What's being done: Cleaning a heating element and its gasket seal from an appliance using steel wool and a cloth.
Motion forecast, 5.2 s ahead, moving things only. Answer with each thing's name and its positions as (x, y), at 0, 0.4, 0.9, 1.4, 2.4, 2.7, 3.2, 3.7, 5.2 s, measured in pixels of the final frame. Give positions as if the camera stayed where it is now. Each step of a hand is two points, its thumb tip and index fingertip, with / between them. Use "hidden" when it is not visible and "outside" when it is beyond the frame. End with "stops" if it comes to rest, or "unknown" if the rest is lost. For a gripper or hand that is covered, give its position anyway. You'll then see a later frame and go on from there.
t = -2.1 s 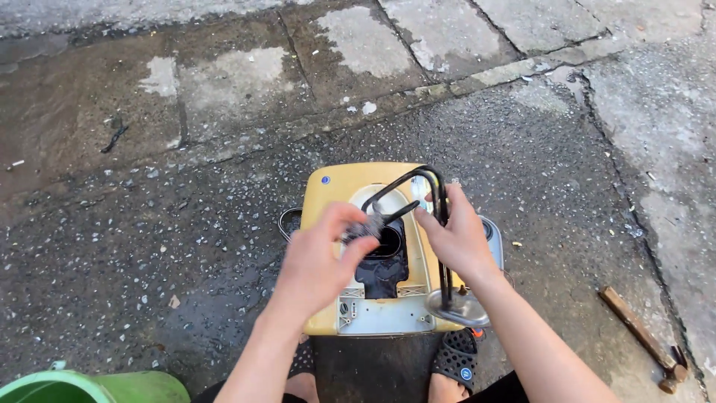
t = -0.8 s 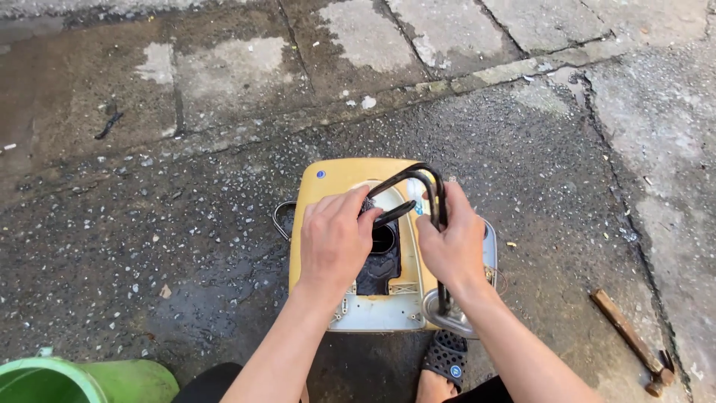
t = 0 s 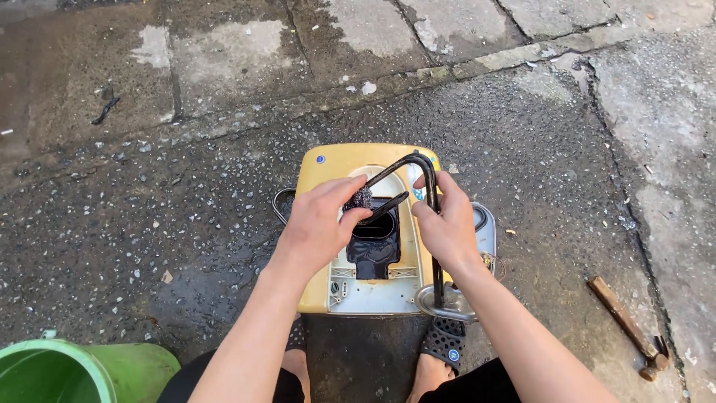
black looped heating element with metal flange: (432, 201) (420, 203) (402, 215) (405, 213) (421, 193) (417, 198) (441, 181) (435, 192) (443, 186)
steel wool scrubber: (359, 199) (362, 199) (363, 196) (363, 194) (380, 198) (373, 202) (384, 205) (387, 181) (394, 182)
left hand: (366, 211)/(369, 180) (376, 201)/(370, 176) (364, 198)/(372, 180) (368, 196)/(367, 179) (367, 185)/(367, 192) (366, 187)/(350, 201) (377, 182)/(345, 189) (394, 184)/(383, 154) (402, 194)/(395, 168)
right hand: (421, 211)/(414, 189) (414, 208)/(409, 189) (401, 221)/(396, 199) (403, 214)/(398, 194) (423, 204)/(424, 183) (418, 208)/(419, 186) (436, 193)/(435, 170) (427, 199)/(422, 176) (431, 198)/(434, 175)

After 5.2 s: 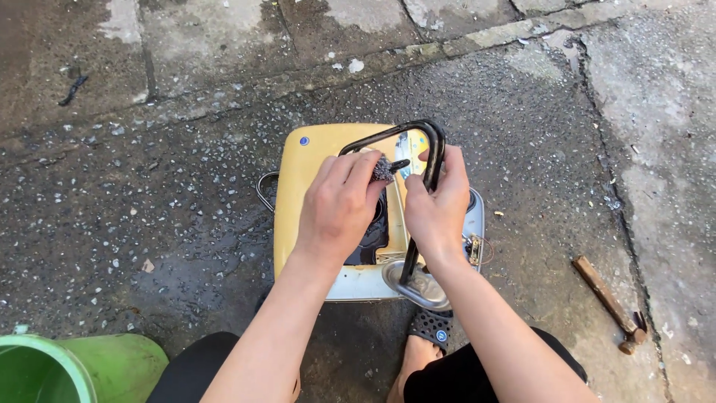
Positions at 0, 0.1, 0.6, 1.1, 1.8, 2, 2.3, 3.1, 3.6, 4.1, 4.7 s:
black looped heating element with metal flange: (432, 174) (434, 176) (426, 182) (459, 154) (421, 194) (438, 185) (402, 197) (398, 197) (436, 166) (452, 167) (377, 214)
steel wool scrubber: (381, 169) (381, 172) (386, 179) (375, 177) (381, 198) (379, 215) (372, 195) (375, 184) (376, 196) (393, 201) (368, 178)
left hand: (390, 182)/(382, 154) (384, 183)/(377, 154) (384, 177)/(389, 158) (367, 184)/(380, 163) (388, 216)/(388, 197) (380, 230)/(382, 205) (380, 209)/(381, 185) (380, 197)/(383, 186) (381, 209)/(385, 188) (395, 212)/(398, 198) (373, 187)/(372, 167)
right hand: (419, 185)/(423, 161) (421, 185)/(423, 160) (414, 185)/(419, 164) (442, 163)/(444, 140) (435, 182)/(423, 179) (446, 176)/(436, 172) (418, 192)/(402, 186) (419, 189)/(401, 181) (435, 162)/(427, 149) (450, 158)/(444, 141) (392, 216)/(382, 213)

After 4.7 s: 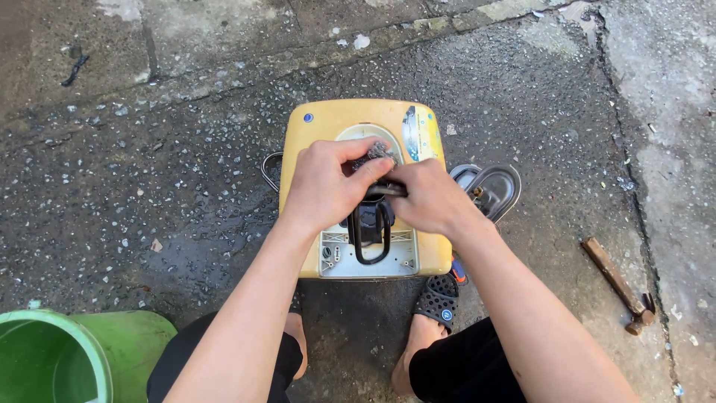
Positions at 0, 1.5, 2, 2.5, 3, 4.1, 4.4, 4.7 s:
black looped heating element with metal flange: (386, 193) (427, 176) (422, 184) (414, 180) (413, 192) (421, 204) (416, 209) (433, 191)
steel wool scrubber: (378, 154) (413, 195) (410, 204) (399, 183) (393, 180) (399, 196) (390, 208) (383, 198)
left hand: (384, 164)/(382, 143) (414, 206)/(415, 192) (411, 217)/(413, 204) (402, 188)/(401, 174) (398, 189)/(407, 187) (397, 204)/(406, 188) (395, 212)/(392, 204) (386, 205)/(390, 199)
right hand: (402, 195)/(391, 192) (462, 117)/(440, 145) (450, 123)/(427, 154) (451, 116)/(423, 144) (477, 118)/(470, 91) (493, 139)/(441, 172) (491, 140)/(446, 172) (545, 115)/(474, 152)

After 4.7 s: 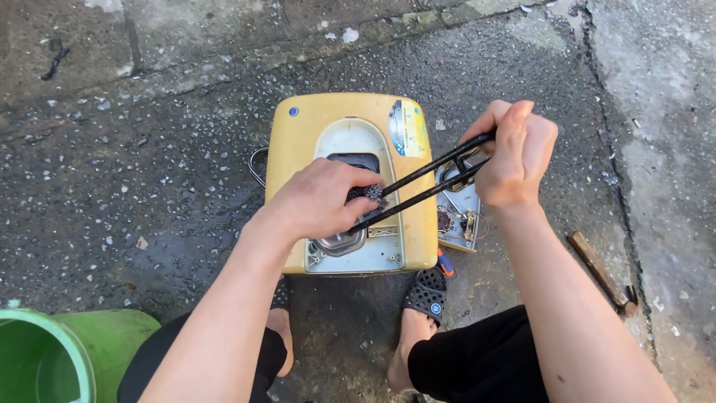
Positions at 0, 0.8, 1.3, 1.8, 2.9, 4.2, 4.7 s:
black looped heating element with metal flange: (420, 187) (412, 227) (442, 180) (406, 158) (352, 160) (340, 144) (350, 149)
steel wool scrubber: (370, 195) (376, 225) (359, 197) (345, 173) (328, 147) (304, 102) (328, 118)
left hand: (373, 202)/(378, 196) (374, 232)/(376, 236) (343, 180)/(356, 172) (349, 172)/(337, 163) (321, 125)/(321, 143) (293, 79)/(300, 94) (320, 106)/(328, 120)
right hand: (528, 108)/(460, 147) (515, 140)/(452, 180) (516, 105)/(496, 155) (430, 139)/(454, 154) (354, 210)/(369, 171) (380, 227)/(362, 179) (372, 219)/(366, 179)

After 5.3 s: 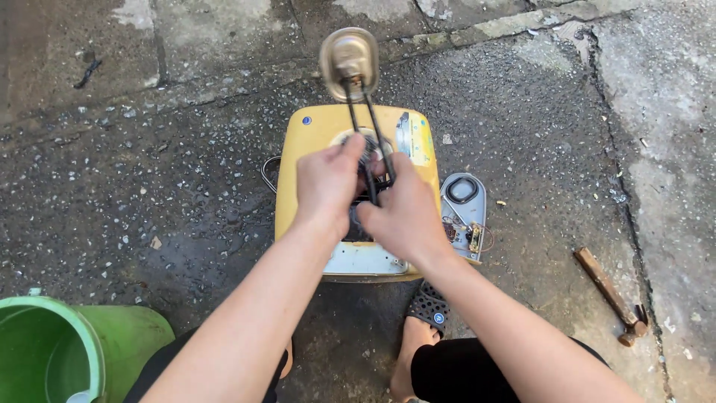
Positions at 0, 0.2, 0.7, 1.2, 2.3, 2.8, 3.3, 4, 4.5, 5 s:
black looped heating element with metal flange: (367, 125) (345, 165) (379, 121) (408, 197) (369, 174) (371, 145) (362, 159) (369, 170) (372, 160) (368, 155)
steel wool scrubber: (367, 152) (333, 129) (381, 151) (368, 203) (374, 186) (376, 176) (341, 135) (345, 146) (356, 161) (381, 181)
left hand: (354, 132)/(363, 150) (330, 123)/(336, 137) (381, 139)/(384, 149) (367, 203)/(377, 210) (366, 164)/(363, 180) (385, 166)/(386, 184) (341, 128)/(347, 142) (348, 131)/(347, 141) (355, 150)/(351, 158) (391, 179)/(389, 203)
right hand: (365, 218)/(371, 184) (350, 252)/(358, 215) (407, 172)/(410, 162) (496, 169)/(446, 120) (378, 198)/(418, 173) (394, 192)/(428, 177) (389, 209)/(417, 189) (403, 221)/(433, 206) (376, 227)/(418, 202) (392, 199)/(427, 181)

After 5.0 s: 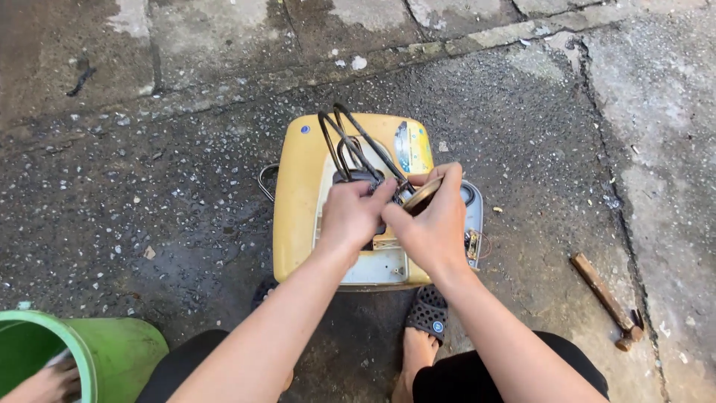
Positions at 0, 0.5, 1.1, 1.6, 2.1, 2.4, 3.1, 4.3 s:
black looped heating element with metal flange: (369, 162) (370, 177) (386, 160) (410, 150) (424, 177) (421, 178) (451, 152) (441, 158)
steel wool scrubber: (381, 188) (338, 149) (361, 153) (409, 174) (381, 144) (372, 149) (357, 162) (344, 147)
left hand: (391, 186)/(389, 210) (342, 139)/(345, 154) (370, 145)/(368, 156) (421, 170)/(404, 183) (389, 162)/(374, 131) (377, 161)/(360, 149) (373, 153)/(363, 174) (353, 149)/(346, 142)
right hand: (393, 206)/(428, 188) (392, 232)/(424, 208) (419, 209)/(447, 179) (405, 214)/(430, 154) (415, 183)/(427, 182) (414, 177)/(424, 178) (438, 156)/(446, 164) (451, 142)/(437, 161)

